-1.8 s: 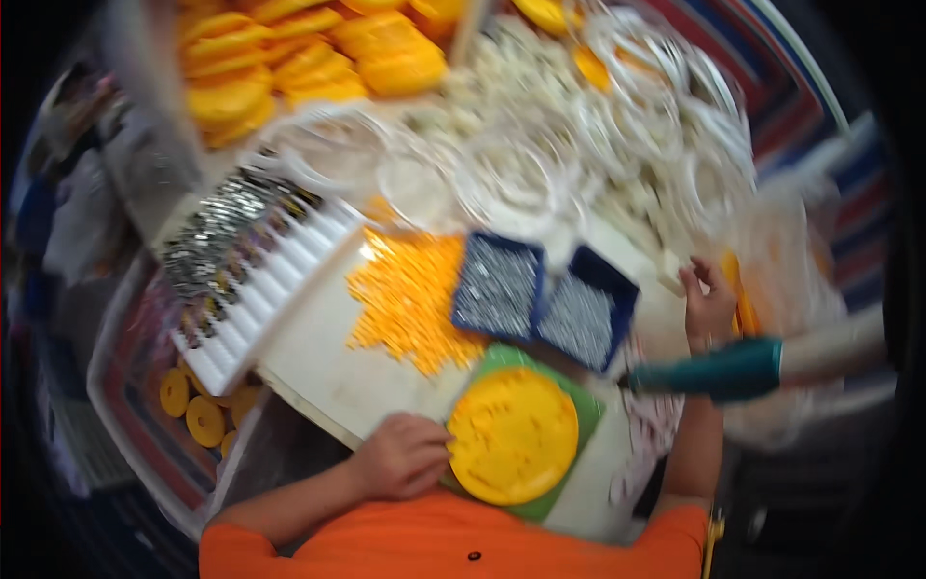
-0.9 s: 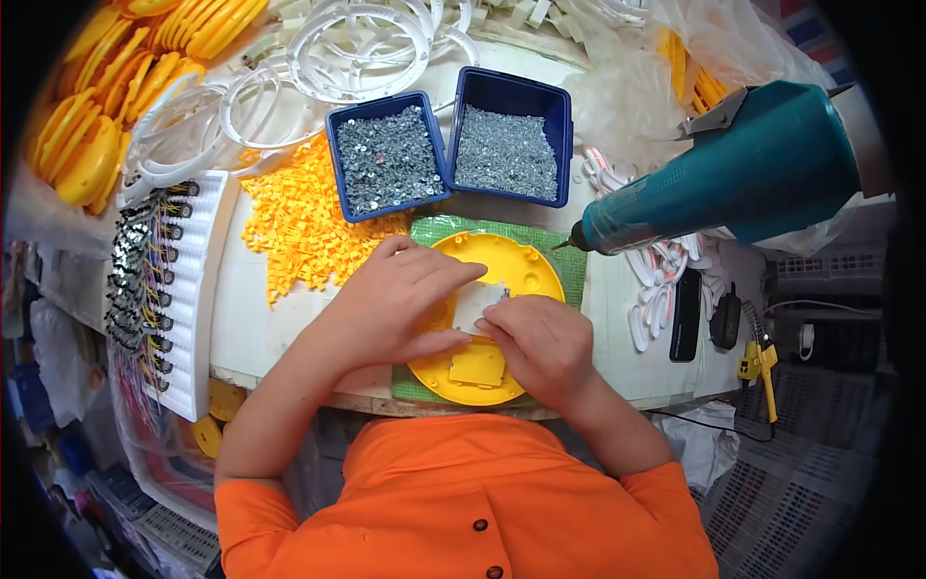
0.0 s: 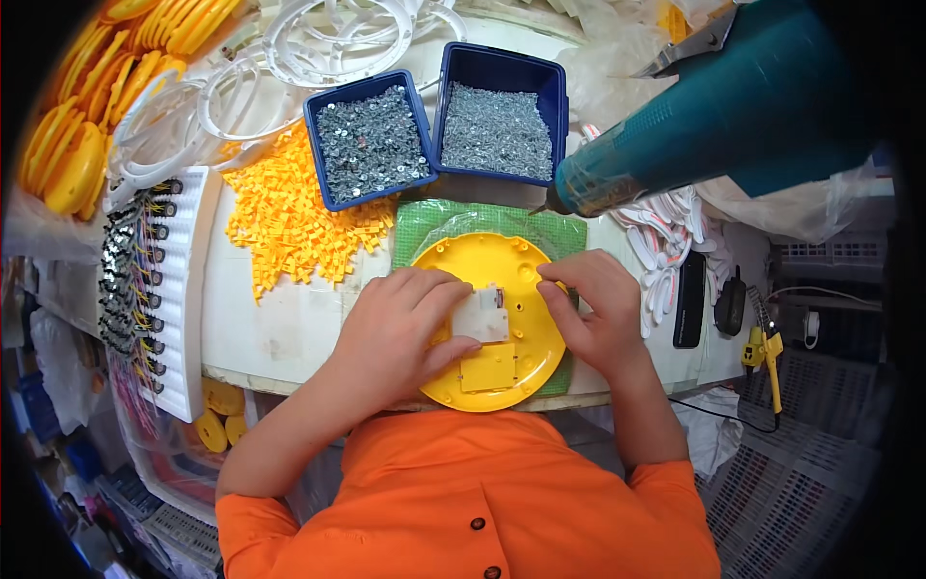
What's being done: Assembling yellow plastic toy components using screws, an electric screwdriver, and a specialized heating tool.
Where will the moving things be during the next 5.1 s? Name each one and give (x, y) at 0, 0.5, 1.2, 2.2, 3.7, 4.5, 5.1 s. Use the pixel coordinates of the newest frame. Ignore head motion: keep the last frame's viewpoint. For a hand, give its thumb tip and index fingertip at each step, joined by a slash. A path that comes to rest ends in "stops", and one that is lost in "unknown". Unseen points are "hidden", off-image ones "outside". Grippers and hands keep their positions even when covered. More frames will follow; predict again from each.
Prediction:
white square gearbox: (482, 316) (479, 317) (479, 317) (479, 317) (479, 317) (496, 330) (490, 322)
teal electric screwdriver: (723, 119) (723, 119) (723, 119) (723, 119) (723, 119) (696, 326) (646, 391)
left hand: (468, 350)/(464, 293) (475, 269)/(478, 235) (476, 155)/(469, 148) (446, 297)/(448, 283) (440, 332)/(450, 315) (492, 367)/(516, 277) unknown
right hand: (540, 296)/(542, 279) (549, 259)/(535, 239) (533, 158)/(536, 150) (552, 185)/(553, 171) (663, 266)/(664, 199) (747, 323)/(594, 247) (569, 363)/(545, 349)

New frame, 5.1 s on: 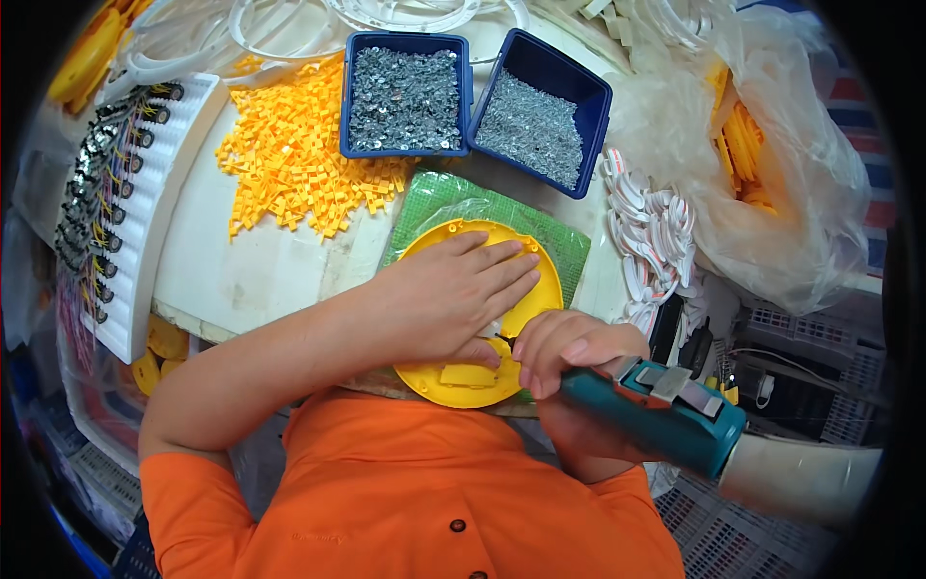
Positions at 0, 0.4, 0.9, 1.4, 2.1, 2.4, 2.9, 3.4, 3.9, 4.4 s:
teal electric screwdriver: (644, 413) (699, 334) (681, 323) (697, 339) (692, 361) (642, 408) (730, 370) (733, 201) stops
right hand: (589, 374)/(568, 356) (744, 367)/(647, 230) (734, 348)/(607, 219) (723, 344)/(603, 219) (654, 369)/(573, 288) (569, 374)/(518, 350) (725, 479)/(667, 223) (511, 324)/(511, 311) (520, 324)/(520, 303) (509, 352)/(509, 331)

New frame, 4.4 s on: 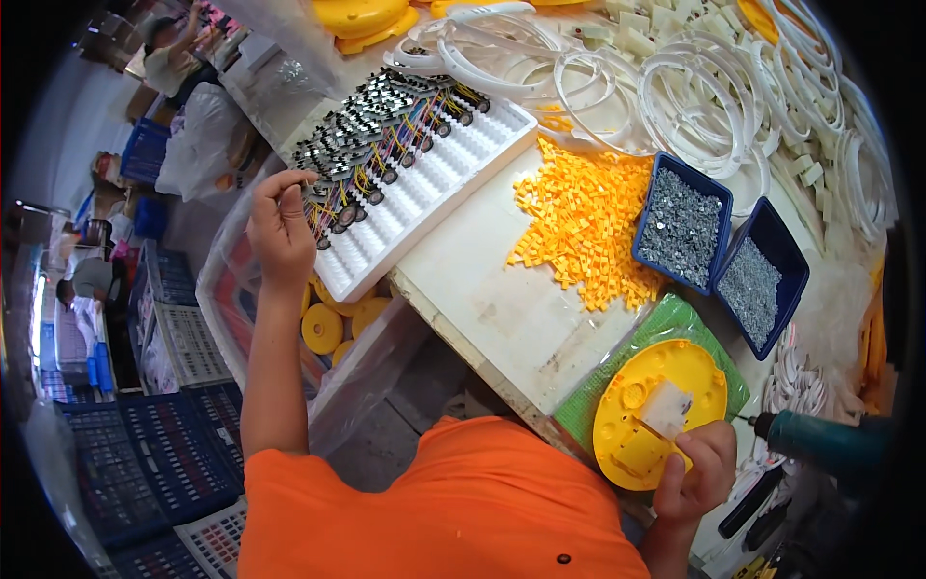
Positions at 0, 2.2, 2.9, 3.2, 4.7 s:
round yellow plastic toy base: (660, 414) (668, 421) (646, 462) stops
teal electric screwdriver: (825, 441) (825, 441) (865, 366) (845, 405) (807, 452)
left hand: (298, 185)/(301, 177) (664, 233)/(659, 225) (666, 233)/(667, 226) (670, 229)/(672, 228) (670, 410)/(670, 401)
right hand: (669, 455)/(681, 440) (643, 421)/(650, 416) (866, 407)/(870, 342) (859, 426)/(861, 353) (820, 484)/(817, 388)

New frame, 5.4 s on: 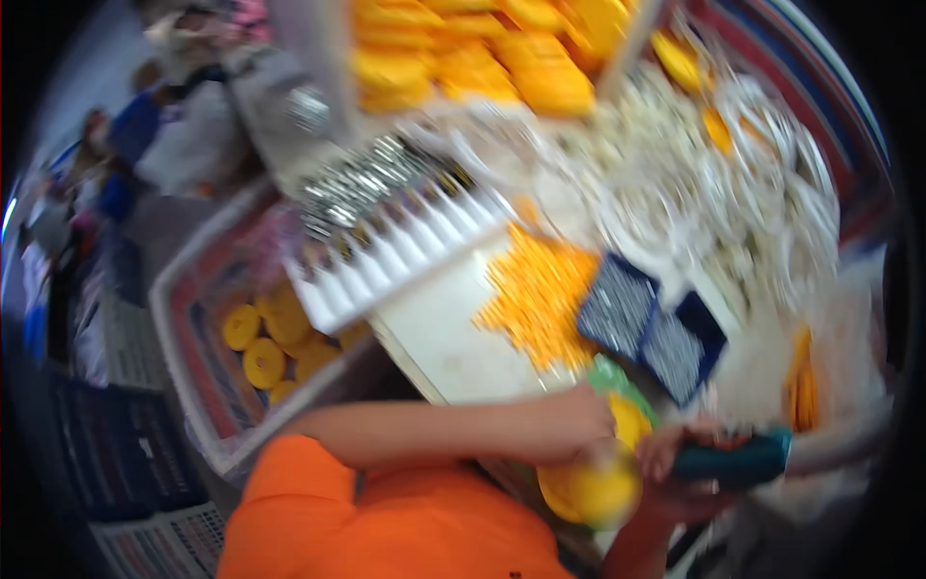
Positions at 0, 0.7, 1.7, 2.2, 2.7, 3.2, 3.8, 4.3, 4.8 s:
round yellow plastic toy base: (596, 466) (590, 442) (583, 443) (584, 445) (603, 441) stops
teal electric screwdriver: (726, 460) (694, 436) (686, 429) (677, 428) (733, 458) (722, 462) (716, 452) (711, 450) (708, 458)
small speaker with wires and circuit board: hidden (569, 432) (570, 428) (569, 428) (587, 425) stops
left hand: (587, 460)/(589, 451) (530, 484)/(540, 451) (532, 483)/(540, 449) (531, 481)/(541, 448) (601, 369)/(603, 349) (600, 308)/(598, 300) (600, 339)/(597, 329) (573, 435)/(583, 430) (577, 440)/(590, 434)
right hand: (737, 488)/(697, 420) (733, 474)/(675, 381) (725, 469)/(665, 378) (707, 465)/(639, 391) (760, 499)/(720, 401) (744, 491)/(695, 412) (743, 480)/(688, 401) (739, 479)/(684, 399) (733, 483)/(680, 412)

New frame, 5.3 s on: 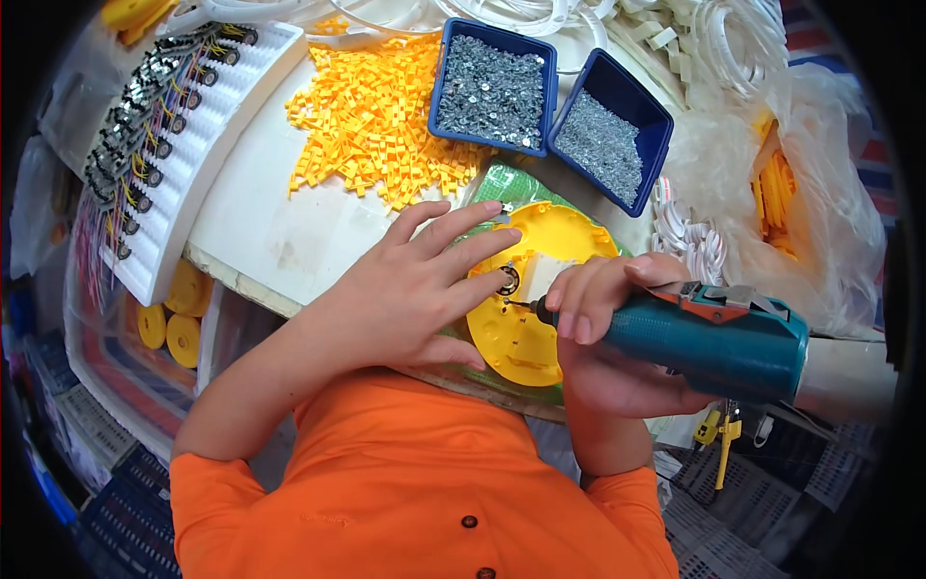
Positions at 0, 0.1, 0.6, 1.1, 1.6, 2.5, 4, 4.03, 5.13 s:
round yellow plastic toy base: (538, 294) (539, 295) (539, 294) (534, 293) (548, 274) stops
teal electric screwdriver: (697, 337) (696, 337) (693, 333) (669, 349) (593, 27) stops
small speaker with wires and circuit board: (508, 281) (509, 281) (508, 281) (505, 281) (509, 257) stops
yellow soldering gun: (722, 431) (722, 431) (722, 431) (722, 431) (722, 431) (722, 431) (722, 431) (722, 431) (643, 396)
left hand: (476, 351)/(500, 279) (474, 356)/(496, 281) (476, 357)/(497, 279) (475, 353)/(498, 278) (477, 226)/(499, 187) (402, 219)/(416, 188) (361, 221)/(370, 211) (361, 220)/(368, 211) (458, 324)/(477, 326)
right hand: (729, 354)/(640, 266) (724, 355)/(636, 263) (736, 383)/(627, 245) (653, 332)/(578, 278) (801, 343)/(768, 212) (762, 569)/(730, 572) (694, 429)/(688, 424) (698, 437)/(691, 431) (624, 413)/(651, 384)

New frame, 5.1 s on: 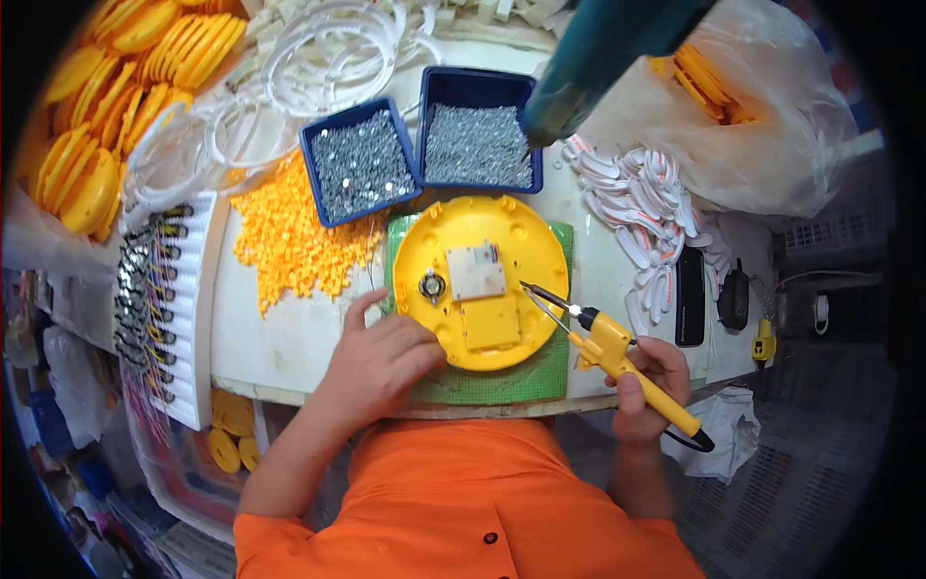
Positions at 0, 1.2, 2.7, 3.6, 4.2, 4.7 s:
yellow soldering gun: (619, 359) (536, 371) (561, 364) (572, 307) (566, 289) (566, 306)
left hand: (424, 363)/(437, 358) (438, 321)/(432, 316) (440, 319)/(433, 313) unknown
right hand: (620, 381)/(642, 339) (551, 401)/(570, 364) (573, 414)/(604, 360) (595, 350)/(624, 291) (594, 324)/(609, 264) (595, 354)/(615, 293)

